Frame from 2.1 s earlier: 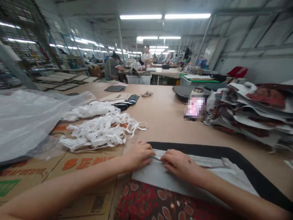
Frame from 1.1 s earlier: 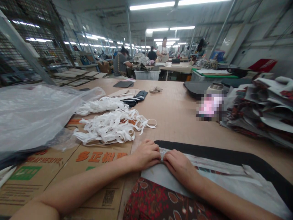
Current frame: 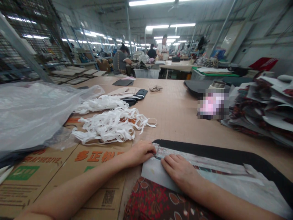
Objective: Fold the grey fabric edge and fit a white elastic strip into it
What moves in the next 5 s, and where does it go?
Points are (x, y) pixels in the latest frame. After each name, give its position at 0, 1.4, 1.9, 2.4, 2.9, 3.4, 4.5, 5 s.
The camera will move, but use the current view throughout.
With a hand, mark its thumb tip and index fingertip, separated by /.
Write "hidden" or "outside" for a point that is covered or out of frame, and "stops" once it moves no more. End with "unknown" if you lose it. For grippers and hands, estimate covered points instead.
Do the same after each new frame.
grey and red patterned fabric panel: (204, 189) (199, 187) (199, 186) (198, 184) (198, 186) (197, 185) (200, 195) (202, 191)
left hand: (153, 154)/(155, 155) (150, 157)/(149, 154) (150, 159)/(148, 155) (150, 157)/(150, 157) (150, 156)/(153, 148) (150, 159)/(151, 160) (146, 160)/(158, 158) unknown
right hand: (167, 166)/(162, 163) (159, 166)/(155, 162) (163, 160)/(163, 161) (165, 164)/(162, 163) (162, 155)/(157, 155) (155, 152)/(154, 155) (176, 174)/(174, 169) (267, 194)/(249, 181)

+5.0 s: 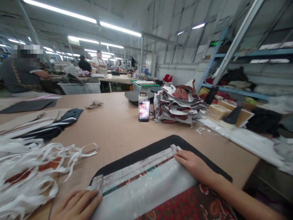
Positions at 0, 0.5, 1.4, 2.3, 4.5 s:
grey and red patterned fabric panel: (153, 193) (164, 187) (178, 182) (174, 179) (130, 180)
right hand: (182, 161)/(174, 158) (184, 156)/(177, 158) (182, 152)/(178, 153) (177, 149)/(177, 148) (139, 114)/(135, 109)

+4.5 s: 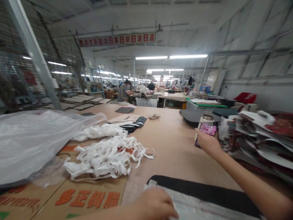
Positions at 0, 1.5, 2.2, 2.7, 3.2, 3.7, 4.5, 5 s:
grey and red patterned fabric panel: (201, 212) (213, 211) stops
white elastic strip: hidden (185, 152) (186, 148) (186, 138) (211, 183) (193, 184) (239, 210) (194, 200)
white elastic strip: hidden (155, 150) hidden hidden hidden (162, 165) stops
left hand: outside/(176, 218) (141, 150)/(141, 147) (184, 152)/(179, 156) (162, 137)/(158, 140) (181, 148)/(182, 139) (193, 151)/(191, 152) (205, 159)/(199, 156) (160, 182)/(158, 181)
right hand: (200, 137)/(196, 131) (196, 151)/(197, 156) (193, 147)/(194, 153) (223, 139)/(226, 145) (205, 148)/(199, 143) (190, 155)/(191, 162) (205, 164)/(206, 169) outside

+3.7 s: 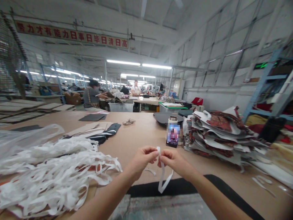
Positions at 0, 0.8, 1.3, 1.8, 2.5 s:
grey and red patterned fabric panel: (165, 208) (165, 208) (165, 208) (165, 208) outside
white elastic strip: (162, 185) (192, 195) (163, 201) outside (164, 214)
left hand: (160, 152)/(159, 154) (167, 158)/(165, 156) (129, 196)/(128, 195) outside outside/(121, 218)
right hand: (158, 157)/(160, 163) (168, 163)/(170, 167) (205, 209)/(201, 213) (194, 209)/outside (195, 215)/(197, 218)

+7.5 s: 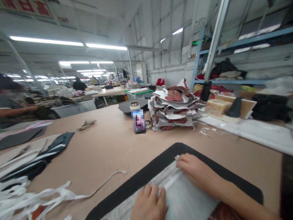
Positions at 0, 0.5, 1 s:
grey and red patterned fabric panel: (176, 202) (166, 202) (178, 190)
white elastic strip: (166, 185) (151, 196) (166, 184)
right hand: (180, 167)/(177, 171) (191, 169)/(186, 173) (192, 167)/(190, 171)

